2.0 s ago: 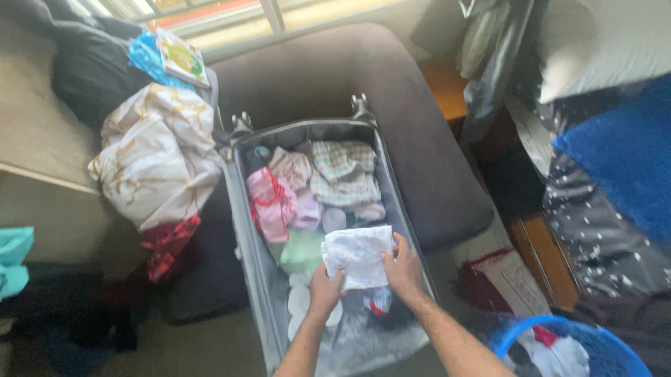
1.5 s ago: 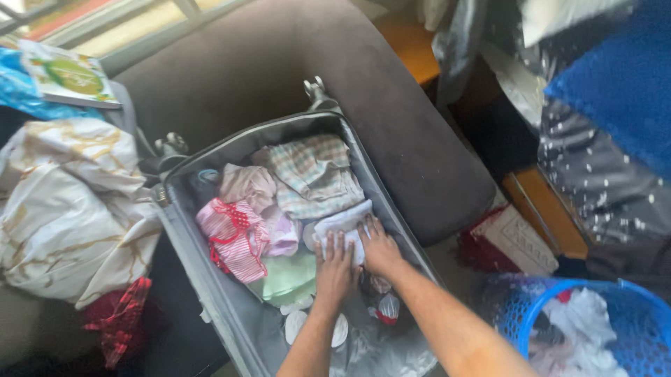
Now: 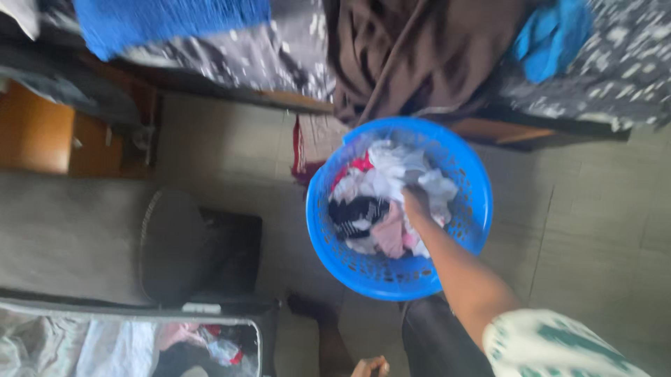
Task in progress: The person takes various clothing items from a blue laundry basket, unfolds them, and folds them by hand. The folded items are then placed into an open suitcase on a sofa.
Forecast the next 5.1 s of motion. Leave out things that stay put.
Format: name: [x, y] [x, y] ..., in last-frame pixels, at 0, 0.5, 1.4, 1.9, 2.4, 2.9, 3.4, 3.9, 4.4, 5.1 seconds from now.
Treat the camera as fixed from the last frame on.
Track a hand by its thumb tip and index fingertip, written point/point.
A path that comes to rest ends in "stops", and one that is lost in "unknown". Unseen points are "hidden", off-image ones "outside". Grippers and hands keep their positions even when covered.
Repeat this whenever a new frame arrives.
white bobbled baby blanket: [404, 178] [424, 261] outside outside hidden outside outside outside outside outside
left hand: [386, 348]/[379, 342] outside/[390, 362] unknown
right hand: [400, 185]/[399, 184] [493, 254]/[464, 234] unknown

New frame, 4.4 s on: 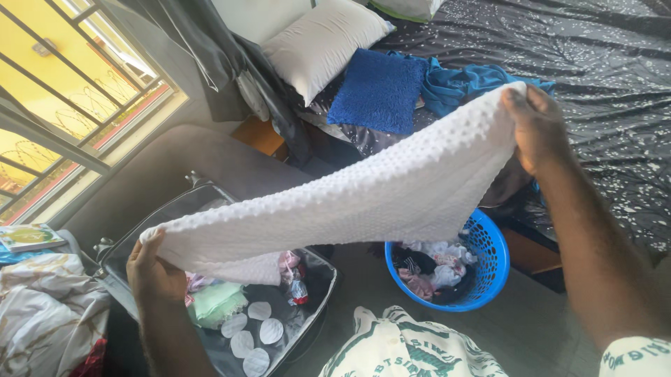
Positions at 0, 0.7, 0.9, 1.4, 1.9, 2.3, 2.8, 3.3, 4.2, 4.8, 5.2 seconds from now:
white bobbled baby blanket: [351, 204] [317, 204] [314, 206] [293, 222] [272, 244] [246, 264] [392, 309] [393, 307] [320, 284] [311, 313] [279, 321]
left hand: [157, 233]/[161, 227] [123, 275]/[113, 257] [126, 288]/[111, 274] [80, 314]/[74, 306] [46, 319]/[35, 314] [40, 327]/[22, 325] [131, 288]/[100, 285] [344, 200]/[336, 193] [237, 294]/[227, 290] [218, 367]/[209, 363] outside
right hand: [505, 95]/[497, 95] [475, 93]/[464, 65] [463, 86]/[458, 64] [461, 78]/[446, 55] [432, 90]/[427, 85] [437, 116]/[433, 104] [445, 147]/[435, 137] [339, 193]/[344, 174] [421, 256]/[412, 239] [388, 269]/[384, 255] [360, 262]/[354, 245]

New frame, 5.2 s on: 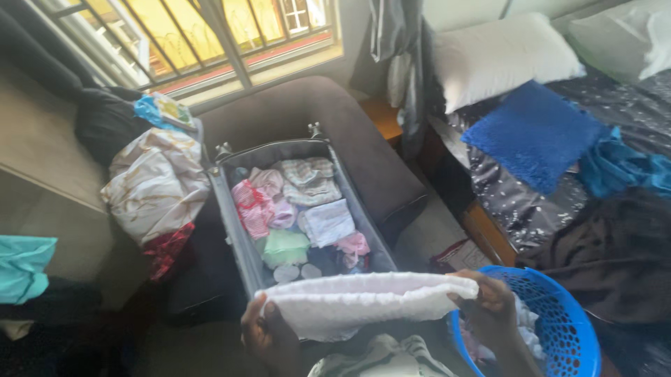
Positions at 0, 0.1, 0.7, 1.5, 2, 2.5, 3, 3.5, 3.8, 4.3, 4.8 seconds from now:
white bobbled baby blanket: [356, 302] [357, 286] [337, 278] [330, 267] [333, 262] [309, 304] [318, 277] stops
left hand: [270, 305]/[260, 298] [261, 278]/[240, 269] [291, 271]/[298, 263] [270, 300]/[253, 282] [300, 272]/[297, 269] [291, 306]/[305, 293] [317, 283]/[321, 281] [309, 275]/[292, 278] [323, 275]/[299, 265] [406, 300]/[406, 269] [461, 342]/[465, 313]
right hand: [450, 295]/[452, 276] [451, 261]/[448, 235] [382, 250]/[379, 244] [371, 228]/[366, 203] [355, 248]/[353, 229] [333, 301]/[324, 288] [336, 257]/[334, 242] [320, 258]/[329, 252] [332, 259]/[338, 238] [429, 309]/[441, 304] [472, 341]/[481, 339]

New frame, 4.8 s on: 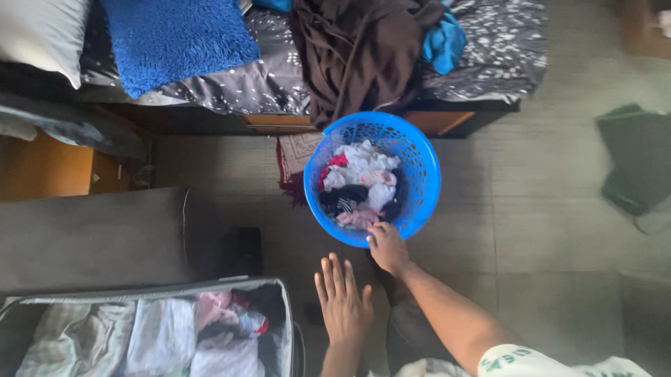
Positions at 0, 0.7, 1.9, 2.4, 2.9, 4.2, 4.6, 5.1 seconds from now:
bunch of dark and striped socks: [347, 199] [339, 194] outside outside outside outside outside outside
left hand: [369, 290]/[344, 264] [356, 267]/[337, 255] outside outside outside outside outside outside
right hand: [368, 241]/[370, 229] [334, 205]/[337, 195] outside outside outside outside outside outside

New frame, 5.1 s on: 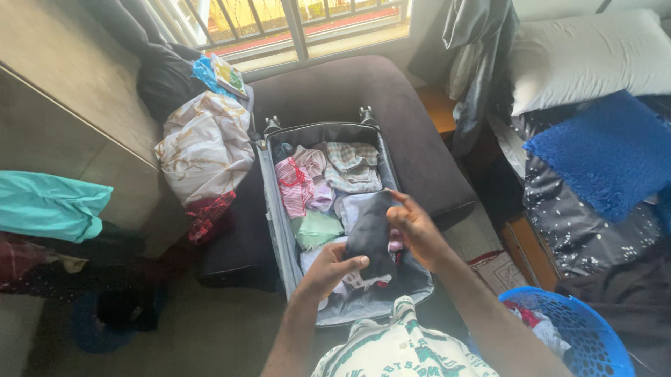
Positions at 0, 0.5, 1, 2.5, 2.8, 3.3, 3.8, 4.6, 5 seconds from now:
bunch of dark and striped socks: [369, 239] [358, 256] [370, 272] [373, 251] stops
small white and pink baby cap: hidden hidden hidden hidden hidden hidden [509, 352] [511, 297] [485, 306]
left hand: [364, 263]/[368, 258] [353, 247]/[342, 229] [369, 281]/[372, 264] [381, 280]/[367, 261] [388, 287]/[383, 262] [447, 324]/[451, 309] [472, 351]/[472, 336] [508, 304]/[497, 291] [460, 290]/[460, 305]
right hand: [391, 216]/[387, 199] [368, 257]/[366, 241] [382, 249]/[376, 247] [387, 273]/[385, 251] [410, 287]/[413, 273] [493, 351]/[503, 353] [503, 349]/[519, 354] [522, 308]/[523, 299] [508, 297]/[495, 285]

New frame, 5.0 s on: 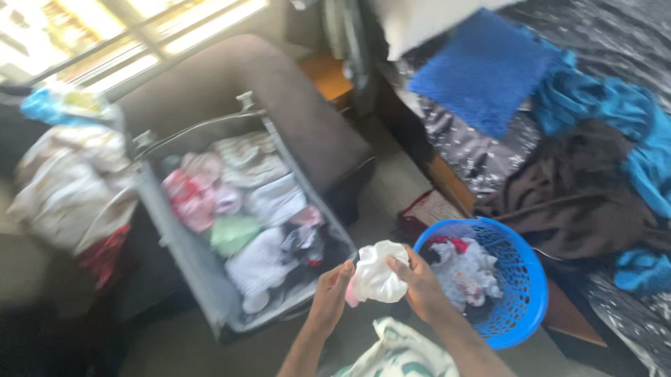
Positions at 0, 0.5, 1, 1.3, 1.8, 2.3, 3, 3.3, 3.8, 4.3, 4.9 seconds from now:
small white and pink baby cap: [379, 272] [320, 328] [293, 325] [271, 327] [293, 314] [304, 332] [300, 316] [299, 336] [297, 337] [309, 242] [302, 231]
left hand: [354, 266]/[362, 277] [289, 327]/[297, 313] [243, 339]/[266, 318] [221, 337]/[252, 302] [288, 335]/[292, 316] [281, 336]/[296, 315] [296, 322]/[297, 311] [287, 337]/[284, 311] [289, 342]/[289, 334] [292, 311]/[284, 300] [304, 296]/[297, 293]
right hand: [390, 259]/[383, 249] [330, 329]/[327, 313] [333, 299]/[323, 283] [304, 316]/[300, 289] [315, 297]/[311, 288] [301, 306]/[297, 287] [300, 321]/[298, 308] [302, 333]/[299, 327] [307, 316]/[298, 327] [314, 246]/[318, 240] [308, 242]/[309, 231]

